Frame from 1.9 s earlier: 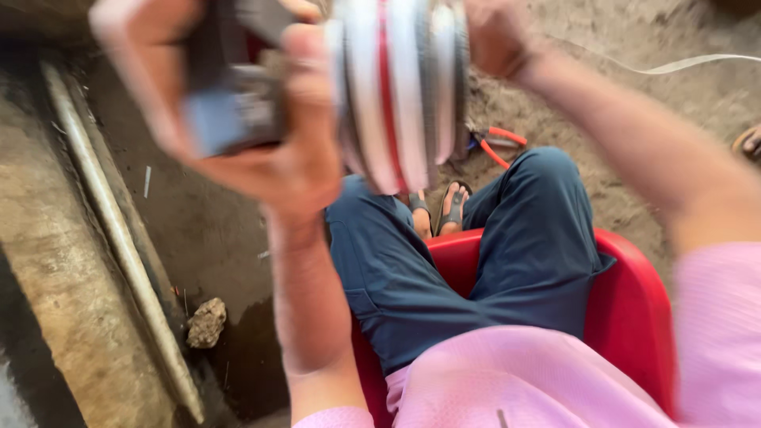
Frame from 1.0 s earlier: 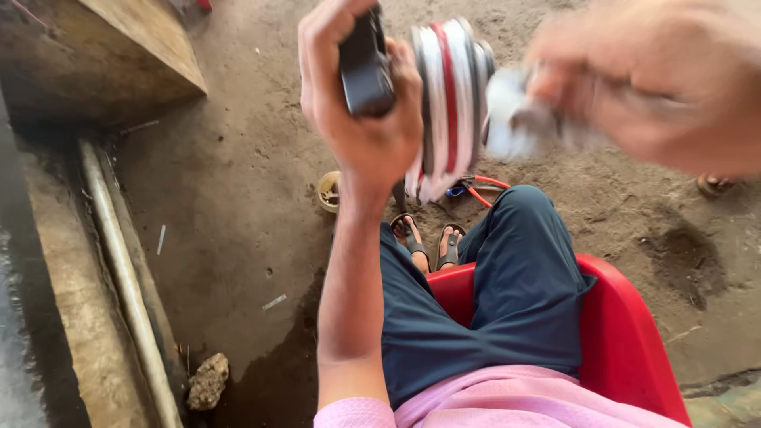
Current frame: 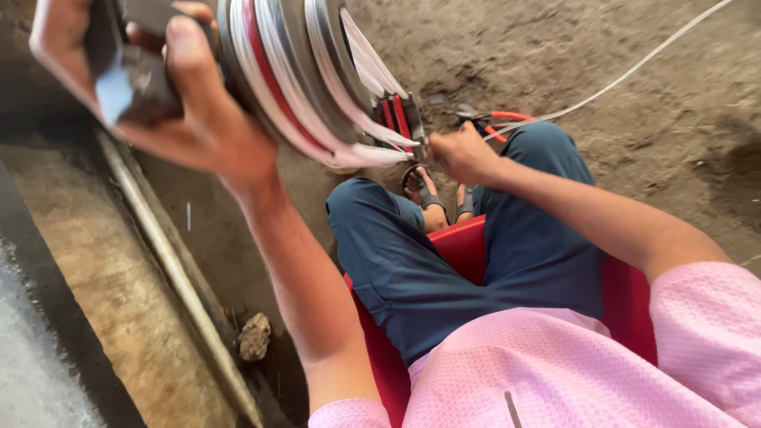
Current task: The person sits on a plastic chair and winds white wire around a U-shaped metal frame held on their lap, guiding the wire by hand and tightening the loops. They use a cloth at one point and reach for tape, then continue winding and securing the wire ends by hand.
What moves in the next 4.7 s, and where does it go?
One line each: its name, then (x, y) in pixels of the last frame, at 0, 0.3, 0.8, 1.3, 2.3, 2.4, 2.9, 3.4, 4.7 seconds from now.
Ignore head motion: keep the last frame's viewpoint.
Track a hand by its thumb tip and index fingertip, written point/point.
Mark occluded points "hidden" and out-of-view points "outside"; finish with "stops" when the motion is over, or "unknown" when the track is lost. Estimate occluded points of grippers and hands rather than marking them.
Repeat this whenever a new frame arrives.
metal coil winding frame: (303, 83) (335, 66) (358, 89) (319, 101) (263, 102) (246, 108) (291, 56) (326, 77) (341, 97)
small white cloth: (443, 129) (453, 188) (471, 127) outside outside (374, 37) (425, 146) (417, 103) outside
white wire: (606, 88) (673, 103) outside outside (361, 6) (592, 3) (591, 83) hidden outside
left hand: (175, 27)/outside outside (261, 8)/outside (243, 58)/(163, 16) (180, 70)/(97, 37) (137, 73)/(56, 50) outside outside (250, 37)/outside
right hand: (437, 157)/(438, 152) (459, 188)/(461, 188) (464, 107)/(458, 125) outside outside (404, 44)/(397, 42) (439, 160)/(435, 152) (496, 139)/(488, 154) outside

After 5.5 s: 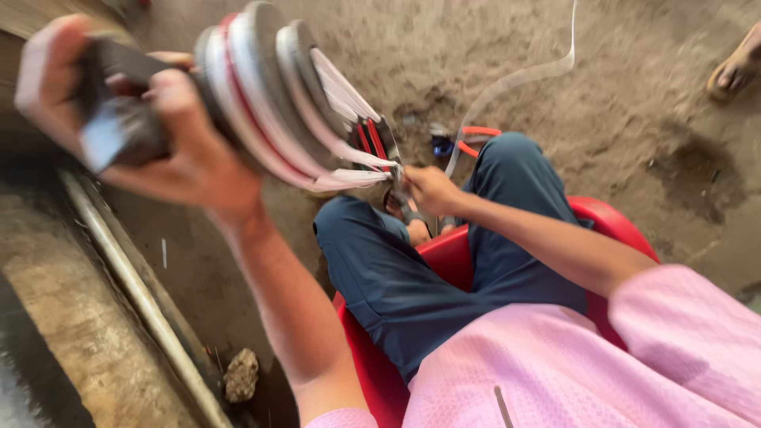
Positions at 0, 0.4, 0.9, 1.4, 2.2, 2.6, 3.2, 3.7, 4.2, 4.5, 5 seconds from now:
metal coil winding frame: (285, 107) (346, 122) (327, 105) (314, 162) (289, 131) (348, 141) (273, 145) (296, 117) (331, 151) (285, 154) (258, 125)
small white cloth: (404, 178) (390, 99) (391, 222) (361, 56) (422, 216) outside (388, 132) (412, 212) (309, 20) (360, 60) (403, 161)
white wire: (511, 81) outside outside (532, 22) (635, 114) (364, 29) (487, 123) (544, 140) (334, 53) (571, 74) (561, 98)
left hand: (165, 79)/(75, 40) (272, 70)/(211, 12) (265, 83)/(204, 43) (252, 157)/(173, 136) (183, 87)/(116, 47) (275, 106)/(223, 65) (192, 151)/(110, 128) (182, 69)/(119, 37) (257, 124)/(204, 88) (222, 142)/(159, 123) (169, 96)/(99, 84)
right hand: (401, 184)/(405, 184) (444, 94)/(451, 117) (453, 140)/(431, 145) (391, 54)/(387, 42) (422, 217)/(433, 213) outside (401, 140)/(398, 137) (409, 206)/(420, 213) (345, 0)/outside (376, 67)/(376, 68) (405, 172)/(407, 169)

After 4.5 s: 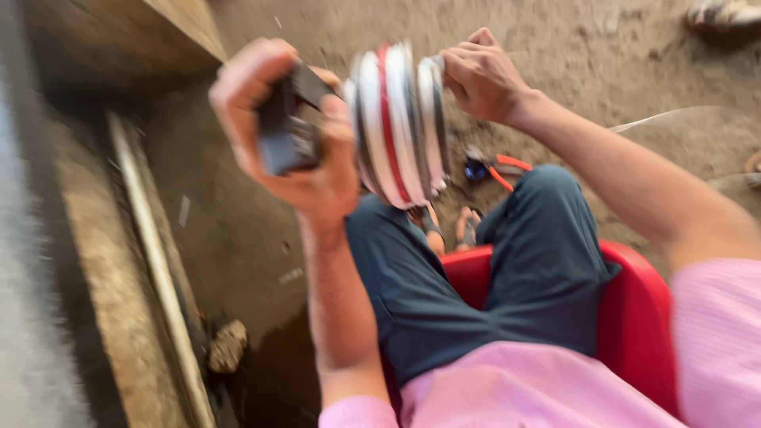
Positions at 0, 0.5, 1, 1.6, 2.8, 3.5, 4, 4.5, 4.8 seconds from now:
metal coil winding frame: (386, 125) (360, 95) (421, 121) (382, 133) (427, 134) (358, 94) (428, 111) (406, 126) (368, 119)
small white cloth: (436, 67) (444, 174) (499, 124) hidden hidden hidden (489, 150) (463, 161) (456, 163)
white wire: (642, 121) (616, 146) (715, 194) (525, 52) hidden (603, 154) (629, 154) (662, 155) (681, 155)
left hand: (333, 100)/(287, 68) (289, 50)/(238, 21) (362, 45)/outside (337, 120)/(279, 83) (375, 87)/(348, 46) (275, 48)/(216, 14) (361, 30)/outside (342, 82)/(301, 53) (300, 87)/(236, 71)
right hand: (449, 76)/(450, 77) (443, 185)/(445, 182) (508, 118)/(521, 142) (450, 124)/(444, 113) unknown

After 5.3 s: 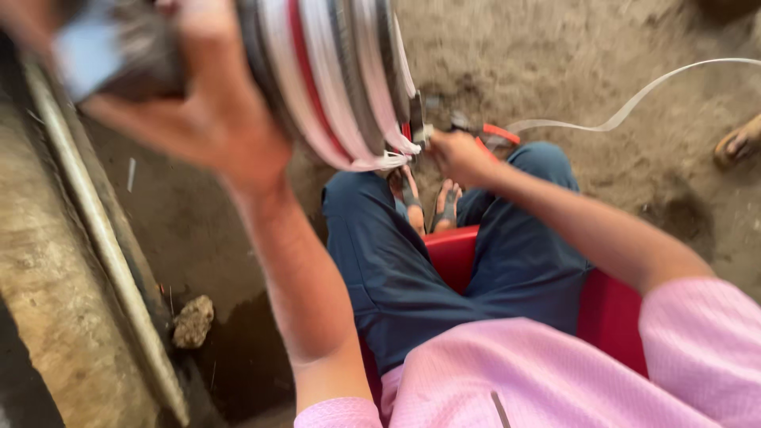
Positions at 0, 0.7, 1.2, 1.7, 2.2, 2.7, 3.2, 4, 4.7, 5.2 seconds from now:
metal coil winding frame: (321, 77) (446, 120) (413, 77) (390, 64) (370, 59) (415, 82) (390, 148) (267, 177) (354, 163) (458, 176)
small white cloth: (427, 136) (561, 127) outside (421, 99) (422, 107) (494, 229) outside (398, 136) (408, 150) (428, 152)
white wire: (601, 127) (632, 41) outside (589, 123) (587, 124) (698, 313) outside (497, 131) (593, 192) (611, 186)
left hand: (190, 13)/outside (373, 12)/outside (342, 7)/outside (287, 19)/outside outside outside (310, 97)/(238, 42) (33, 201)/outside (206, 182)/(38, 113) (400, 227)/(285, 157)
right hand: (428, 151)/(430, 147) (595, 143)/(594, 148) outside (434, 123)/(424, 105) (424, 135)/(420, 125) (515, 208)/(521, 222) outside (406, 149)/(407, 148) (400, 173)/(396, 168) (430, 144)/(406, 166)

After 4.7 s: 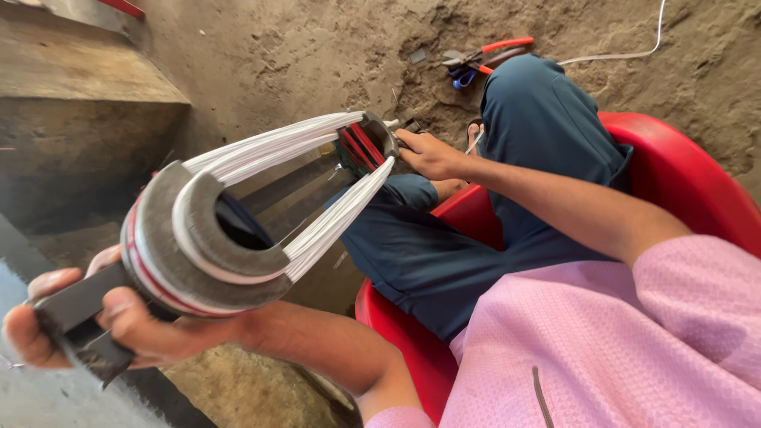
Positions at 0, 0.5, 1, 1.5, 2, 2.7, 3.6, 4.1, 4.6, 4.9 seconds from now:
metal coil winding frame: (256, 208) (315, 187) (415, 212) (330, 183) (290, 131) (276, 185) (246, 233) (253, 224) (376, 204) (373, 256)
small white cloth: (391, 125) (405, 119) (408, 116) (412, 112) (415, 147) (203, 44) (374, 96) (377, 96) (408, 75) outside
white wire: (618, 56) (653, 32) (659, 70) (653, 80) (684, 9) hidden (528, 26) (596, 11) outside (651, 8)
left hand: (113, 298)/(8, 307) (213, 283)/(90, 285) (355, 315)/(240, 296) (231, 236)/(105, 227) (160, 136)/(116, 151) (199, 165)/(95, 146) (140, 289)/(59, 263) (146, 285)/(63, 266) (350, 290)/(231, 286) outside/(209, 416)
right hand: (395, 150)/(390, 147) (402, 112)/(393, 142) (411, 106)/(395, 119) (414, 108)/(413, 136) (417, 135)/(425, 147) (264, 27)/(271, 19) (384, 106)/(385, 113) (390, 107)/(378, 118) (422, 78)/(397, 88) outside

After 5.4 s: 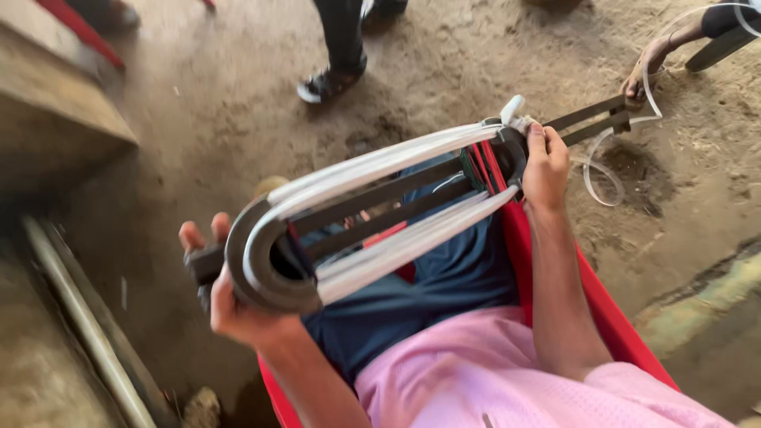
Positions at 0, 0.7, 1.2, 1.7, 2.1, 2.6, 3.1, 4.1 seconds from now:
metal coil winding frame: (380, 212) (352, 227) (351, 223) (352, 225) (360, 217) (352, 223) stops
small white cloth: (515, 115) (460, 128) (449, 133) (448, 135) (444, 134) (455, 138) (504, 129) (396, 264)
white wire: (601, 166) (563, 151) (554, 152) (529, 81) (525, 77) (574, 65) (559, 76) (559, 76)
left hand: (226, 278)/(186, 232) (220, 287)/(196, 261) (237, 261)/(232, 248) (215, 292)/(232, 269) (320, 200)/(303, 183) (378, 176)/(379, 164) (384, 181)/(387, 165) (386, 179)/(387, 164)
right hand: (536, 125)/(522, 133) (474, 133)/(466, 139) (458, 137)/(459, 142) (456, 140)/(460, 146) (453, 140)/(459, 145) (464, 142)/(470, 145) (520, 126)/(510, 131) (416, 264)/(415, 251)

